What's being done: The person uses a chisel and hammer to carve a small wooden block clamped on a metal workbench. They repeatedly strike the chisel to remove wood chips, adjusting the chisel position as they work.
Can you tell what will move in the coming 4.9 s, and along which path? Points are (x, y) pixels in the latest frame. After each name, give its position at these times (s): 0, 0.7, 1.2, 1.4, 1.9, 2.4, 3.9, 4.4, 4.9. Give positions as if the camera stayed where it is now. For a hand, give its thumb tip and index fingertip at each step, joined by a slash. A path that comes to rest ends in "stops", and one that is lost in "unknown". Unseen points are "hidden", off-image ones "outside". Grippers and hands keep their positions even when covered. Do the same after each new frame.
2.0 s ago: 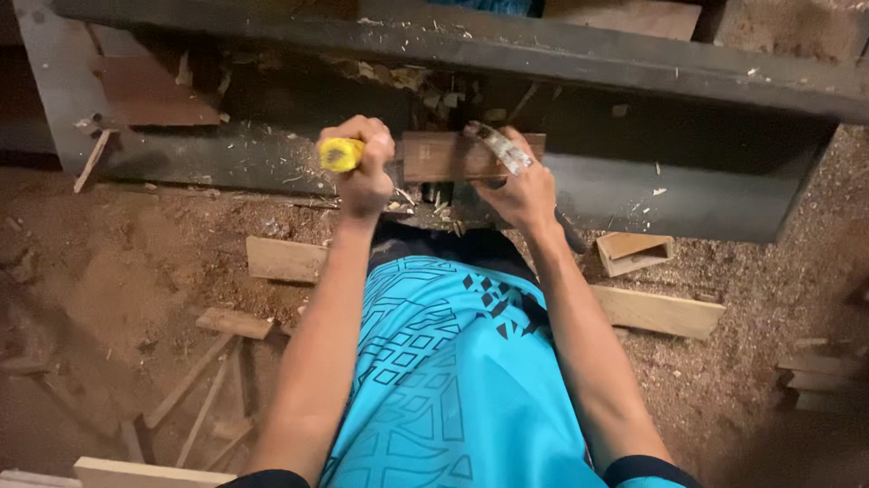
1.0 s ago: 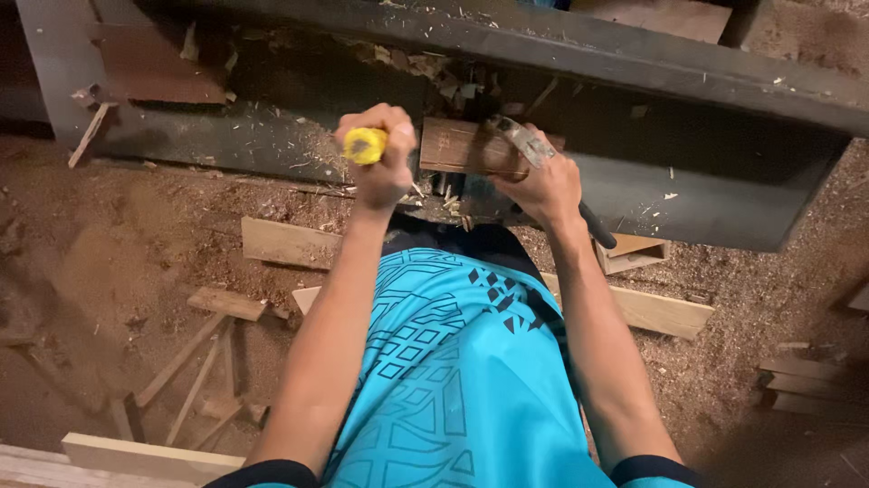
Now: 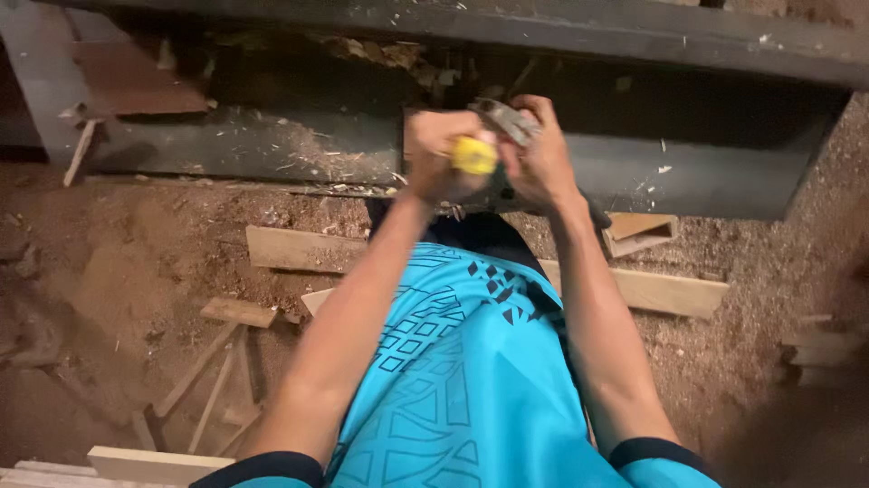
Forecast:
yellow-handled chisel: (462, 152) (476, 147) (478, 155) (474, 145) (467, 138) (472, 143) (431, 115) (437, 126) (448, 140)
claw hammer: (535, 152) (586, 175) (666, 227) (576, 199) (705, 229) (560, 195) (527, 150) (626, 167) (691, 150)
small reddish-brown wooden block: (464, 140) (482, 198) stops
left hand: (497, 143)/(477, 153) (498, 145)/(485, 146) (494, 148)/(479, 149) (495, 141)/(478, 148) (486, 142)/(475, 144) (486, 132)/(473, 128) (464, 116)/(441, 121) (459, 118)/(441, 120) (475, 142)/(453, 140)
right hand: (502, 145)/(513, 108) (567, 183)/(555, 191) (635, 200)/(617, 210) (569, 211)/(560, 218) (583, 211)/(577, 215) (558, 182)/(560, 179) (529, 161)/(522, 173) (594, 149)/(578, 170) (631, 157)/(632, 169)

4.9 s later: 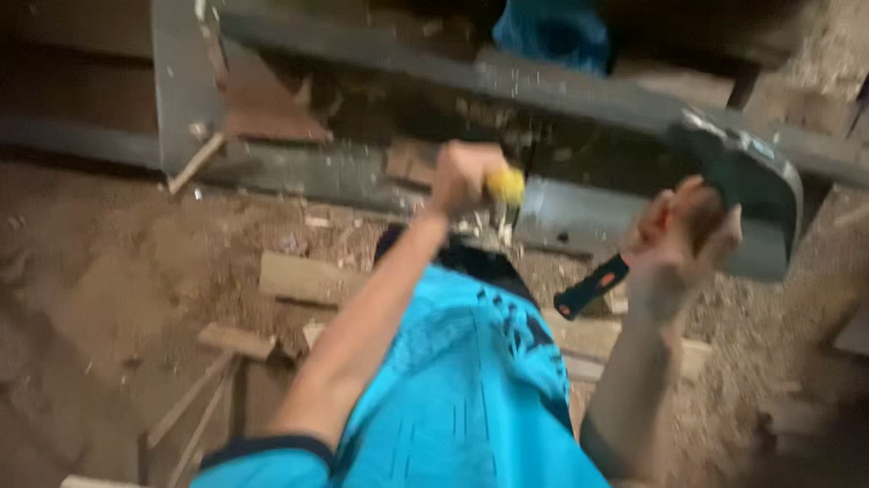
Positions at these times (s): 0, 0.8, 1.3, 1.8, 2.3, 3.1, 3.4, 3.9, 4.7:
yellow-handled chisel: (494, 182) (420, 227) (371, 217) (388, 191) (444, 188) (387, 165) (389, 176) (376, 169) (388, 178)
claw hammer: (699, 206) (510, 204) (541, 211) (535, 208) (504, 192) stops
small reddish-brown wooden block: (445, 169) (446, 183) (473, 196) (470, 188) (465, 183) (452, 184) stops
left hand: (517, 186)/(498, 182) (446, 201)/(425, 219) (406, 193)/(400, 206) (420, 178)/(416, 191) (474, 183)/(449, 197) (416, 148)/(412, 177) (421, 165)/(415, 189) (404, 157)/(400, 177) (413, 169)/(412, 187)
right hand: (652, 208)/(651, 217) (476, 211)/(486, 178) (510, 211)/(517, 177) (504, 212)/(511, 172) (495, 197)/(500, 177) (474, 211)/(484, 175) stops

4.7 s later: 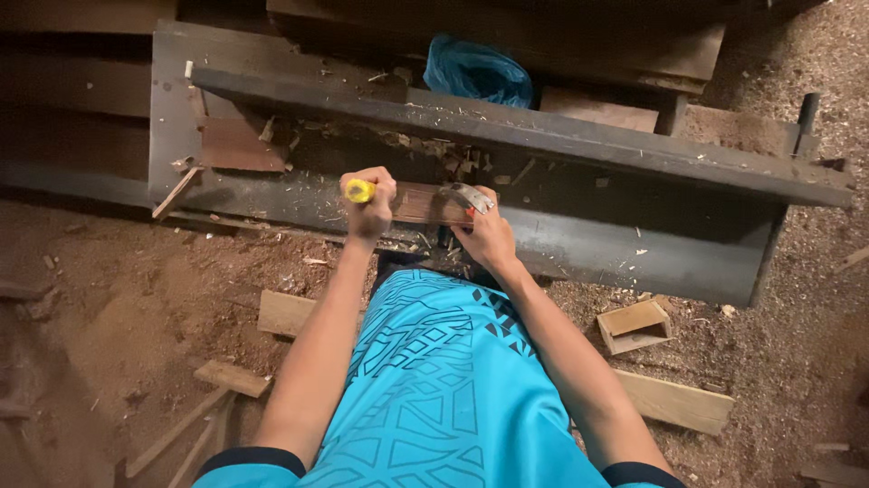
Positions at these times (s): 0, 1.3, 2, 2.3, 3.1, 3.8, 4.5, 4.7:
yellow-handled chisel: (364, 191) (438, 194) (469, 211) (465, 211) (462, 208) (458, 193) (450, 186) (447, 186)
claw hammer: (475, 207) (523, 213) (541, 199) (540, 201) (543, 204) (548, 208) (557, 235) (521, 226)
left hand: (387, 183)/(387, 200) (457, 190)/(450, 194) (479, 215)/(475, 210) (477, 213)/(471, 210) (477, 205)/(468, 204) (473, 193)/(462, 190) (462, 181)/(447, 189) (463, 182)/(449, 191)
right hand: (454, 227)/(463, 194) (512, 212)/(511, 200) (521, 201)/(523, 195) (521, 202)/(522, 201) (524, 205)/(524, 206) (531, 209)/(529, 211) (539, 234)/(531, 239) (512, 233)/(507, 237)

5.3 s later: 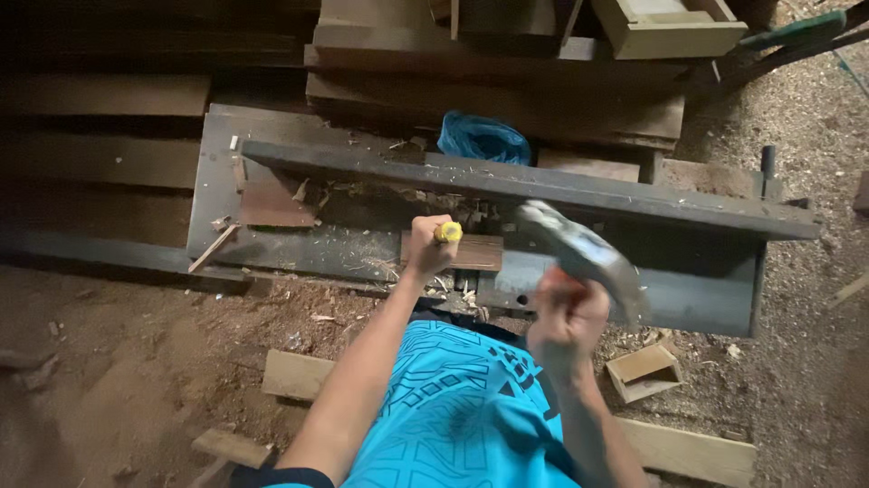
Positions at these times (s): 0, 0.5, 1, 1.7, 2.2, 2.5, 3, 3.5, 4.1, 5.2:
yellow-handled chisel: (444, 233) (442, 238) (439, 236) (442, 235) (436, 224) (435, 225) (433, 226) (433, 225) (425, 220) (416, 214)
claw hammer: (573, 271) (562, 269) (504, 250) (553, 261) (503, 243) (489, 251) (519, 245) (565, 260) (501, 234) (474, 232)
left hand: (457, 231)/(447, 239) (456, 230)/(445, 237) (456, 234)/(444, 238) (456, 228)/(441, 231) (453, 224)/(435, 232) (450, 227)/(437, 231) (445, 224)/(432, 230) (445, 226)/(432, 229) (440, 225)/(427, 231) (430, 222)/(421, 221)
right hand: (547, 275)/(533, 275) (525, 249)/(517, 263) (508, 256)/(508, 259) (505, 262)/(510, 255) (499, 258)/(499, 261) (503, 263)/(498, 269) (510, 255)/(506, 265) (524, 254)/(517, 256) (500, 260)/(495, 265) (481, 247)/(480, 258)

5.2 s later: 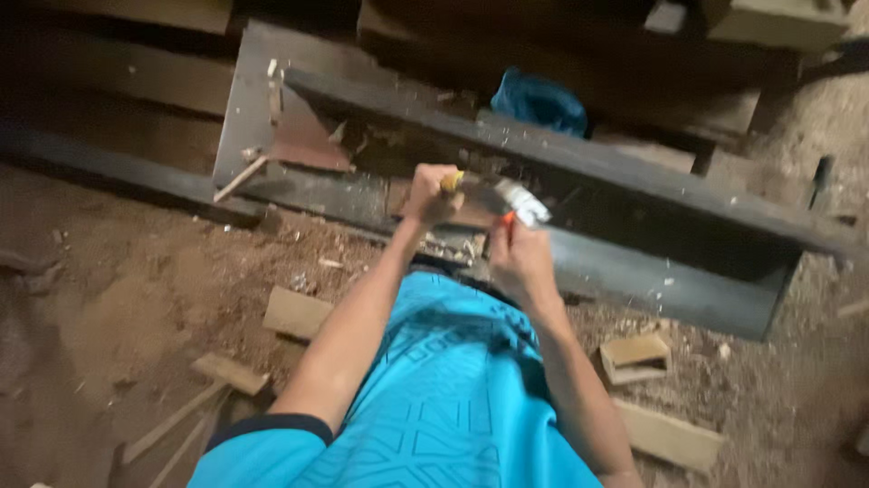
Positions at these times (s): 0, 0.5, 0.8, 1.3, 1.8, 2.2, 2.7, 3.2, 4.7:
claw hammer: (509, 213) (545, 221) (520, 215) (581, 227) (579, 235) (552, 225) (507, 218) (570, 240) (530, 224)
right hand: (514, 229)/(512, 240) (527, 224)/(526, 233) (510, 231)/(513, 244) (551, 233)/(543, 226) (549, 236)/(539, 227) (531, 233)/(521, 224) (519, 239)/(513, 240) (534, 248)/(527, 238) (515, 236)/(508, 248)

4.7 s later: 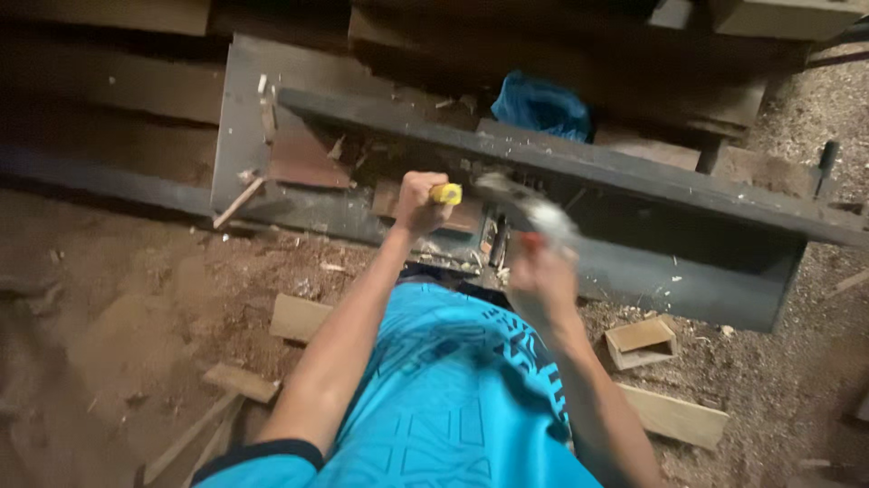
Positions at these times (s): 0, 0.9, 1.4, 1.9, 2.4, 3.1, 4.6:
yellow-handled chisel: (439, 194) (431, 191) (435, 191) (423, 177) (427, 186) (448, 220) (342, 189)
claw hammer: (531, 228) (613, 241) (533, 213) (494, 201) (571, 210) (496, 198) (490, 218)
small reddish-brown wooden block: (426, 207) (426, 207) (426, 207) (426, 207) (426, 207) (426, 207) (423, 175)
left hand: (452, 190)/(437, 194) (446, 191)/(428, 195) (447, 188)/(434, 191) (439, 183)/(427, 190) (439, 186)/(425, 189) (451, 220)/(443, 218) (370, 186)/(362, 201)
right hand: (517, 241)/(510, 252) (513, 239)/(513, 236) (513, 227)/(507, 228) (483, 216)/(489, 232) (563, 223)/(542, 237) (481, 205)/(488, 207) (472, 242)/(488, 206)

